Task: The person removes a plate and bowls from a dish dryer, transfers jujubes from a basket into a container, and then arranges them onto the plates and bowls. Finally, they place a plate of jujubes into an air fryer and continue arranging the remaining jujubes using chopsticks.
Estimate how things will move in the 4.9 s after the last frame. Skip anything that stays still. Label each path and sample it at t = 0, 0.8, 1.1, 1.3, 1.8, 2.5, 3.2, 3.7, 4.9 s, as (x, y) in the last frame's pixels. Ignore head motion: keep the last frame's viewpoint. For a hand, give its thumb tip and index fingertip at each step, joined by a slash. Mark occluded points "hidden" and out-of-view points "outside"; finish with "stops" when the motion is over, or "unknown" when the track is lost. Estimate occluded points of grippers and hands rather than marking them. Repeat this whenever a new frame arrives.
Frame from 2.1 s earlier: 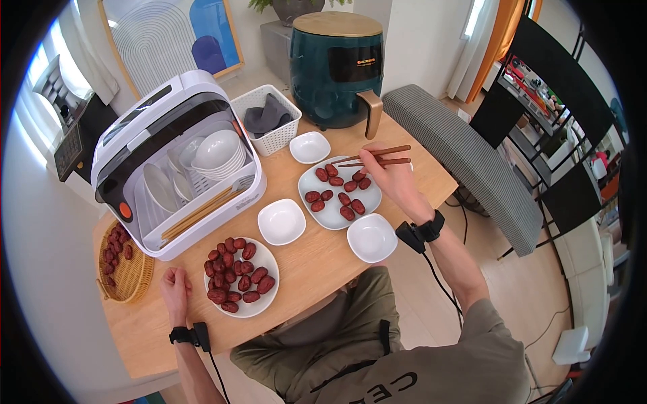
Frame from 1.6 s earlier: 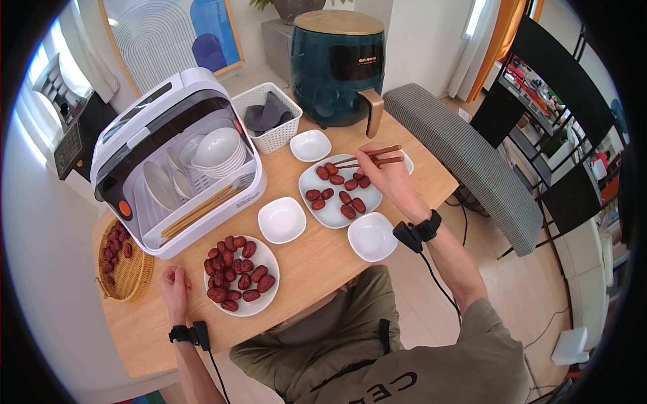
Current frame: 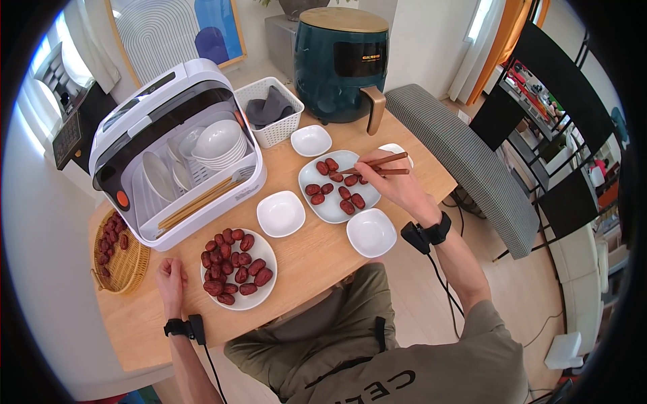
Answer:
brown wooden chopsticks: (372, 168) (369, 168) (369, 169) (371, 170) (372, 171) (376, 172) (396, 187) (384, 203) (382, 202)
right hand: (361, 166)/(363, 167) (358, 167)/(360, 169) (358, 168)/(358, 168) (359, 169)/(361, 168) (360, 171)/(360, 170) (361, 172)/(362, 169) (385, 185)/(385, 182) (372, 203)/(374, 200) (370, 202)/(373, 199)

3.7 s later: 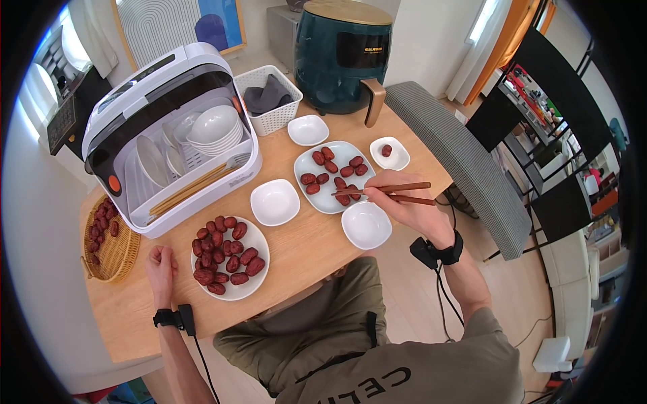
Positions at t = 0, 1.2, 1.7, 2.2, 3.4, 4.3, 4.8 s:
brown wooden chopsticks: (382, 193) (380, 192) (388, 181) (379, 178) (384, 175) (357, 170) (356, 171)
right hand: (370, 192)/(372, 190) (368, 192)/(371, 189) (374, 179)/(375, 176) (367, 177)/(368, 173) (372, 173)/(371, 167) (346, 170)/(347, 165) (345, 170)/(344, 167)

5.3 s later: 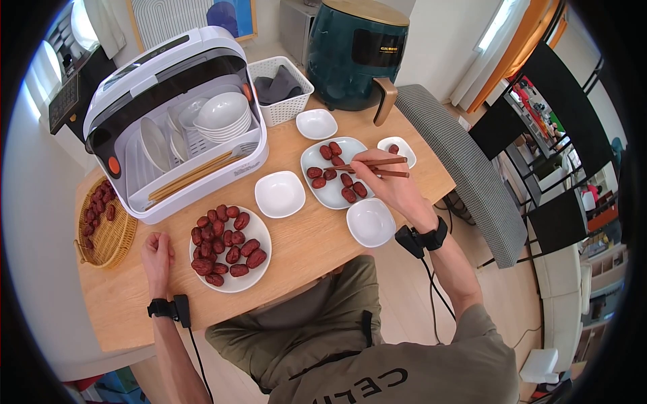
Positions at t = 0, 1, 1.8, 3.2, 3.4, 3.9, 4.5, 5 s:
brown wooden chopsticks: (366, 168) (357, 168) (436, 155) (418, 200) (419, 205) (423, 200) (288, 255) (312, 248)
left hand: (164, 232)/(167, 243) (164, 232)/(167, 243) (164, 233)/(167, 244) (164, 233)/(167, 244) (164, 232)/(167, 244) (164, 233)/(167, 242) (158, 234)/(159, 240) (154, 235)/(153, 240)
right hand: (356, 166)/(356, 163) (347, 167)/(347, 163) (438, 150)/(428, 146) (422, 194)/(416, 192) (419, 198)/(413, 195) (430, 192)/(422, 189) (271, 258)/(269, 250) (298, 247)/(295, 243)

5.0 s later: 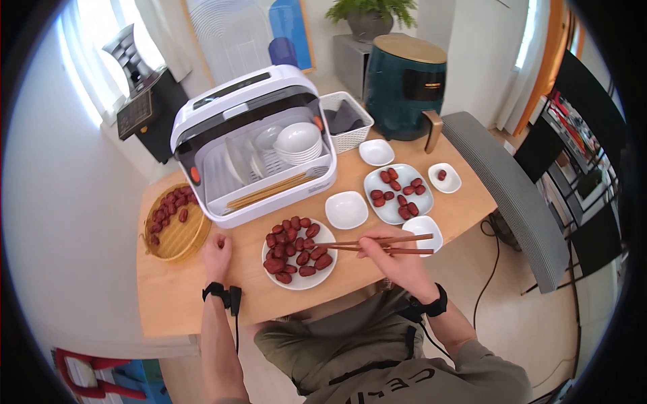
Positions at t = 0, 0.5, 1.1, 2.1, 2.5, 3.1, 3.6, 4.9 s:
brown wooden chopsticks: (375, 245) (353, 229) (365, 239) (479, 180) (355, 228) (344, 221) (477, 178) (320, 220)
red jujube: (312, 230) (312, 230) (320, 230) (446, 177) stops
red jujube: (305, 222) (305, 222) (305, 222) (305, 222) (305, 222) (305, 229) (441, 173) (435, 179)
right hand: (364, 243)/(361, 242) (340, 229)/(339, 226) (354, 237)/(354, 233) (478, 172)/(474, 174) (342, 228)/(342, 225) (331, 220)/(330, 218) (473, 170)/(472, 170) (309, 221)/(310, 218)

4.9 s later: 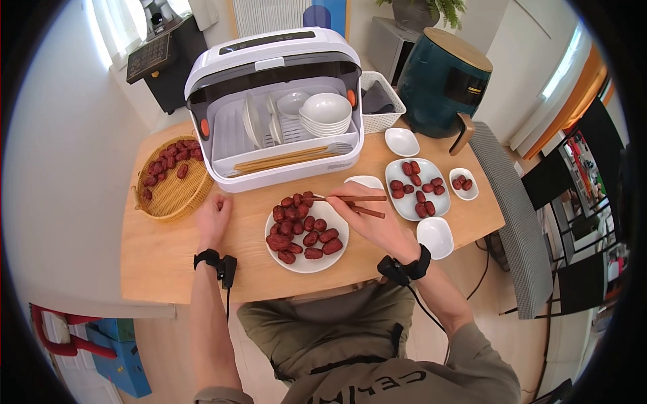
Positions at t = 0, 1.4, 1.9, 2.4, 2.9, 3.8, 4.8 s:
brown wooden chopsticks: (347, 203) (433, 216) (505, 201) (469, 219) (373, 240) (362, 220) (362, 225)
red jujube: (307, 199) (363, 190) (469, 184) stops
red jujube: (319, 225) (319, 225) (319, 225) (319, 225) (320, 222) (317, 207) (316, 208)
right hand: (334, 202)/(335, 198) (419, 212)/(418, 209) (502, 193)/(501, 194) (469, 213)/(463, 212) (358, 240)/(358, 233) (350, 217)/(351, 215) (346, 221)/(346, 218)

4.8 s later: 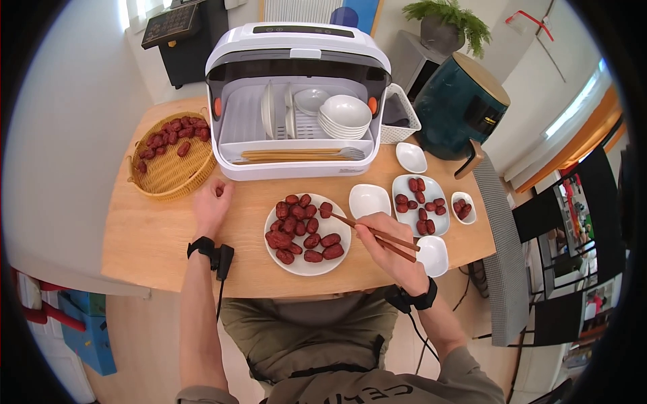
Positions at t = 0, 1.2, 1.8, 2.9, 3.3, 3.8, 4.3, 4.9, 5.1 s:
brown wooden chopsticks: (375, 234) (375, 231) (325, 266) (460, 157) (458, 158) (374, 226) (373, 225) (444, 201) (466, 174)
red jujube: (326, 210) (406, 159) stops
red jujube: (278, 239) (278, 239) (276, 240) (422, 161) (411, 161) stops
red jujube: (312, 225) (312, 225) (312, 225) (312, 225) (312, 225) (312, 225) (312, 225) (385, 180) (419, 162)
right hand: (359, 228)/(359, 225) (361, 230)/(362, 226) (308, 265)/(308, 258) (455, 148)/(454, 151) (455, 148)/(451, 150) (361, 224)/(361, 220) (360, 222)/(360, 218) (438, 192)/(434, 191) (460, 164)/(458, 164)

